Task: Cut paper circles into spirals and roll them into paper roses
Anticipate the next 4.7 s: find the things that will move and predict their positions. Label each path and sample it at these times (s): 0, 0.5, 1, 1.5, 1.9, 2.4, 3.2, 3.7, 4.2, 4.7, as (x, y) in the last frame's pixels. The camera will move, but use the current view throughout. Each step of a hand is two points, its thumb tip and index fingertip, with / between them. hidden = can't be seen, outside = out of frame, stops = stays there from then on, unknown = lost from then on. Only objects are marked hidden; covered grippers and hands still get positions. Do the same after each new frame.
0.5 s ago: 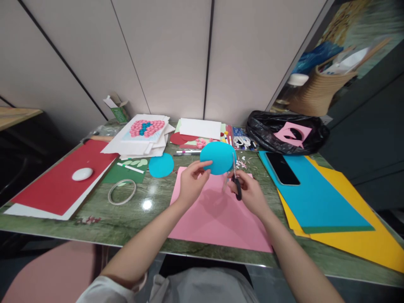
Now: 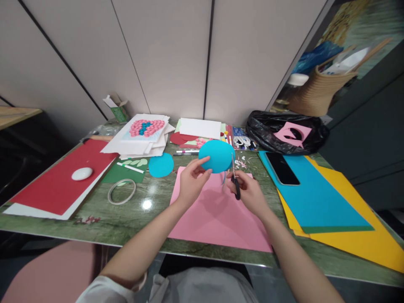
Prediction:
black-handled scissors: (235, 179) (237, 180) (237, 179) (238, 179) stops
right hand: (226, 184)/(228, 179) (227, 183)/(228, 179) (228, 182)/(229, 178) (230, 184)/(230, 180) stops

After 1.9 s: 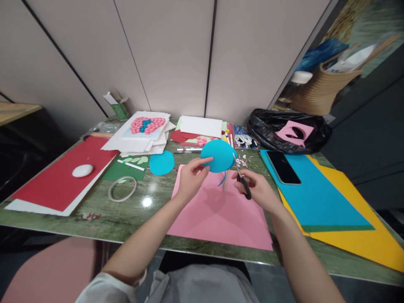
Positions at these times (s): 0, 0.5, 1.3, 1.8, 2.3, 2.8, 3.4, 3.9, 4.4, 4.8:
black-handled scissors: (241, 178) (245, 177) (242, 177) (242, 177) (243, 178) (242, 177) (246, 172) (255, 166) (253, 173) (234, 186)
left hand: (209, 167)/(213, 159) (206, 165)/(209, 155) (210, 168)/(213, 159) (209, 167)/(212, 158) (208, 168)/(212, 159) (208, 168)/(212, 159) (207, 167)/(211, 158) (208, 167)/(211, 157) (209, 165)/(207, 156) (208, 163)/(204, 154)
right hand: (233, 182)/(233, 179) (236, 179)/(236, 178) (234, 180)/(234, 178) (234, 180)/(234, 178) (233, 181)/(234, 179) (233, 181)/(234, 179) (239, 176)/(239, 175) (258, 160)/(247, 167) (258, 170)/(239, 169) (233, 184)/(234, 186)

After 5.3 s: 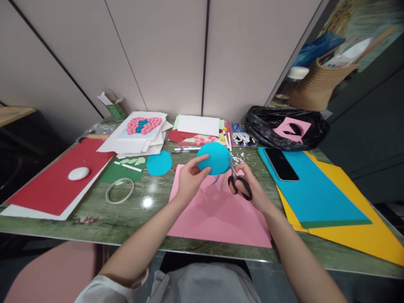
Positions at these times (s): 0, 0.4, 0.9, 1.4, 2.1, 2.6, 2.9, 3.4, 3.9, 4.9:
left hand: (210, 168)/(208, 157) (211, 169)/(209, 157) (210, 168)/(208, 157) (207, 167)/(209, 160) (209, 168)/(206, 156) (212, 171)/(212, 158) (211, 171)/(212, 163) (210, 169)/(211, 161) (211, 169)/(210, 159) (211, 170)/(213, 163)

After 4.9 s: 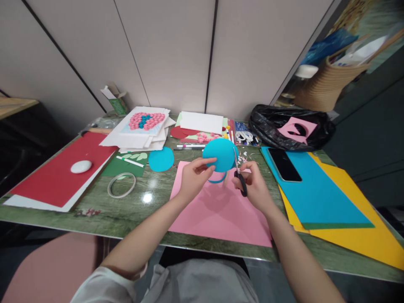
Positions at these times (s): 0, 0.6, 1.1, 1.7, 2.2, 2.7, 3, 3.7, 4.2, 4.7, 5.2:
left hand: (215, 167)/(216, 161) (215, 166)/(215, 157) (214, 167)/(213, 155) (216, 168)/(217, 160) (214, 166)/(215, 159) (212, 165)/(213, 155) (212, 165)/(211, 153) (213, 166)/(215, 161) (211, 164)/(212, 156) (211, 164)/(210, 152) (215, 168)/(215, 156)

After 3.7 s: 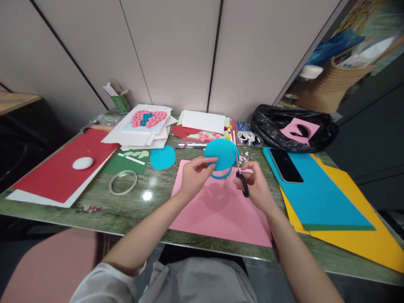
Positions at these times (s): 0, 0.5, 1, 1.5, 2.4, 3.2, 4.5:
left hand: (215, 165)/(218, 160) (213, 163)/(214, 155) (213, 163)/(212, 151) (217, 167)/(217, 155) (215, 164)/(216, 154) (217, 167)/(217, 155) (212, 161)/(213, 154)

